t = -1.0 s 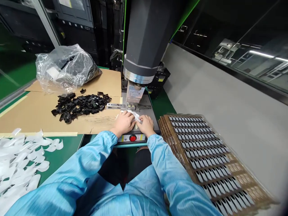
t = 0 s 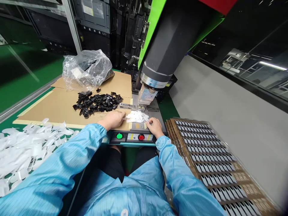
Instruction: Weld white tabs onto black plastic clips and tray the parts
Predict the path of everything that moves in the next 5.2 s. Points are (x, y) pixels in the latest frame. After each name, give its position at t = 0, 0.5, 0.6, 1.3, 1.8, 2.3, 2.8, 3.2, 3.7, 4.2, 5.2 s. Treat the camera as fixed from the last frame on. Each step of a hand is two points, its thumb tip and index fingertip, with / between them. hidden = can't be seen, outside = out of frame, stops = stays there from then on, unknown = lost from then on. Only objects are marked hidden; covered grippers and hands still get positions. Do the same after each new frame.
black plastic clip: hidden hidden hidden hidden hidden hidden (117, 110) (145, 112) (143, 108) (143, 109) (144, 106)
black plastic clip: hidden hidden hidden hidden hidden hidden hidden (119, 114) (119, 115) (132, 109) (141, 106)
white plastic tab: (125, 117) (134, 108) (138, 110) hidden hidden hidden hidden hidden hidden hidden hidden
left hand: (123, 119)/(122, 118) (132, 112)/(132, 112) (136, 111)/(137, 110) (140, 110)/(140, 110) (123, 113)/(122, 107) (110, 111)/(109, 108) (113, 113)/(112, 111) (120, 115)/(117, 116) (118, 117)/(118, 117) (132, 111)/(132, 109) (123, 134)/(126, 120)
right hand: (147, 124)/(149, 124) (152, 121)/(152, 122) (153, 119)/(152, 120) (146, 113)/(144, 106) (148, 113)/(144, 107) (125, 111)/(120, 104) (120, 111)/(119, 109) (145, 114)/(145, 112) (145, 109)/(144, 106) (147, 112)/(144, 106) (159, 127)/(159, 124)

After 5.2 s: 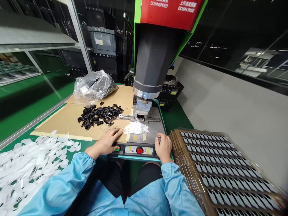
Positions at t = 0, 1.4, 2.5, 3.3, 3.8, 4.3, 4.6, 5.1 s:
left hand: (118, 145)/(122, 131) (135, 136)/(131, 124) (137, 130)/(135, 126) (140, 130)/(140, 123) (135, 130)/(132, 127) (134, 128)/(132, 128) (134, 125)/(132, 127) (132, 124)/(131, 124)
right hand: (158, 138)/(158, 135) (146, 127)/(145, 126) stops

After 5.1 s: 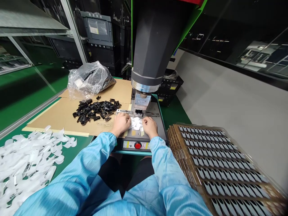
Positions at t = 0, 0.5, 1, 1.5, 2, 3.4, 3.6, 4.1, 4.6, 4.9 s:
black plastic clip: (141, 112) (141, 112) (141, 112) (141, 112) (143, 112) (139, 144) (136, 146) (135, 148) (136, 148) (132, 149)
black plastic clip: (137, 111) (137, 111) (137, 111) (137, 111) hidden (126, 148) (127, 149) (129, 150) (130, 150) (130, 141)
left hand: (130, 119)/(129, 119) (135, 124)/(131, 122) (132, 120)/(130, 121) (138, 114)/(137, 111) unknown
right hand: (144, 121)/(143, 122) (144, 121)/(143, 122) (144, 122)/(143, 122) (142, 116)/(143, 111) (142, 113)/(142, 112) (140, 146)/(139, 142) (138, 148)/(138, 144) (139, 149)/(137, 148) (139, 149)/(137, 148) (127, 154)/(131, 149)

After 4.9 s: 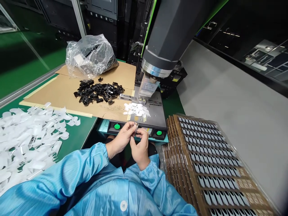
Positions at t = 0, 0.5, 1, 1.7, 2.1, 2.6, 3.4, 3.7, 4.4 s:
black plastic clip: (137, 132) (138, 130) (142, 131) (150, 136) (145, 134) (142, 135) (141, 135) hidden hidden
black plastic clip: (136, 125) (133, 122) (132, 118) (127, 118) (128, 127) (130, 136) (130, 137) (134, 128) (126, 125)
left hand: (137, 126)/(137, 126) (134, 120)/(134, 122) (132, 116)/(131, 116) (127, 117)/(126, 116) (131, 126)/(133, 125) (138, 136)/(139, 135) (138, 137)/(137, 134) (140, 133)/(135, 131) (130, 125)/(124, 128)
right hand: (133, 137)/(137, 132) (136, 131)/(137, 129) (144, 132)/(142, 129) (151, 138)/(149, 136) (143, 136)/(142, 132) (140, 137)/(140, 131) (140, 137)/(139, 130) (136, 133)/(137, 123) (132, 131)/(133, 121)

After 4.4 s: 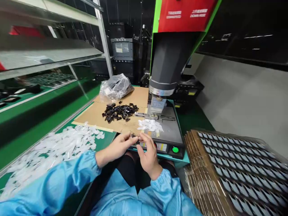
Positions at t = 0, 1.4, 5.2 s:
black plastic clip: (134, 136) hidden (152, 116)
left hand: (136, 136)/(133, 140) (153, 116)/(153, 115) (142, 121)/(140, 122)
right hand: (139, 143)/(140, 134) (157, 121)/(156, 114) (159, 122)/(161, 118)

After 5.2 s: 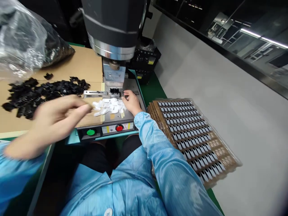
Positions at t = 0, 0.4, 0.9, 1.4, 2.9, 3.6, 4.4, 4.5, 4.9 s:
black plastic clip: (117, 91) (118, 90) (121, 89) (127, 125) (128, 130) (128, 130) (130, 134) (130, 134) (128, 136)
black plastic clip: (112, 91) (112, 90) (112, 89) (118, 128) (113, 131) (117, 133) (120, 134) (120, 134) (118, 132)
left hand: (92, 104)/(91, 106) (113, 94)/(111, 89) (114, 92)/(114, 90) (117, 131)/(118, 126) (111, 130)/(118, 127) (114, 133)/(119, 129) (118, 139)/(120, 131) (119, 139)/(120, 131) (118, 136)/(119, 131)
right hand: (123, 97)/(124, 92) (117, 92)/(119, 89) (121, 92)/(121, 90) (125, 130)/(127, 122) (126, 138)/(125, 125) (125, 131)/(125, 129) (125, 132)/(125, 133) (125, 132)/(125, 133) (120, 135)/(122, 134)

